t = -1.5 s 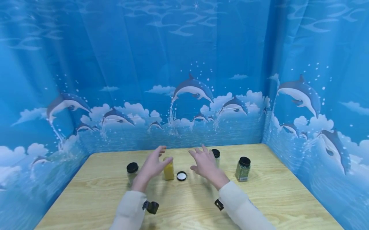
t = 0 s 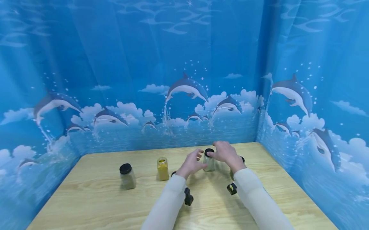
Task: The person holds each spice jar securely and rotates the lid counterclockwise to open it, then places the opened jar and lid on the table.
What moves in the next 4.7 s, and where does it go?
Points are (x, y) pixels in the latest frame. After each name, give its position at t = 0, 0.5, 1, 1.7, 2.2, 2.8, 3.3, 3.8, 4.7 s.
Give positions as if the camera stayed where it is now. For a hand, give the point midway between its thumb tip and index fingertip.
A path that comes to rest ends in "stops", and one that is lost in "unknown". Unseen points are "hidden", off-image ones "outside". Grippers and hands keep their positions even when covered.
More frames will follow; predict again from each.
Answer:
glass jar of white spice: (209, 164) (208, 164) (202, 169) (200, 177) (200, 182) (195, 187) stops
black lid of the white spice jar: (209, 152) (208, 153) (202, 158) (200, 166) (200, 170) (194, 174) stops
left hand: (206, 158) (207, 162) (202, 166) (200, 175) (200, 179) (194, 185) stops
right hand: (210, 150) (210, 155) (204, 158) (201, 164) (199, 169) (193, 172) (193, 173) (191, 174) (190, 179)

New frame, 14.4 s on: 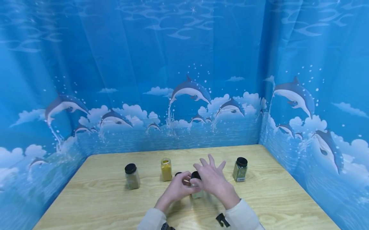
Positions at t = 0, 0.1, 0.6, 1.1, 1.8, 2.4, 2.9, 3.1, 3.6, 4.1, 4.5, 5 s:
right hand: (192, 174) (192, 174) (194, 180) stops

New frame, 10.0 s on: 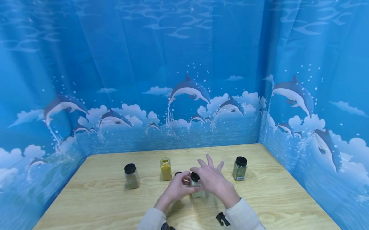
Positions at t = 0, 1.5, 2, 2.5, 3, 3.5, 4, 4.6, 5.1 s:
glass jar of white spice: (196, 188) (197, 188) (197, 188) (196, 188) (196, 188) (196, 188) (197, 187) (196, 183) (196, 180)
black lid of the white spice jar: (195, 176) (195, 176) (197, 174) (196, 173) (195, 175) (196, 175) (196, 172) (205, 165) (210, 168)
left hand: (198, 185) (199, 184) (197, 185) (198, 185) (198, 185) (198, 185) (198, 185) (198, 181) (198, 177)
right hand: (194, 178) (193, 177) (192, 172) (194, 179) (193, 178) (193, 179) (193, 174) (201, 167) (206, 172)

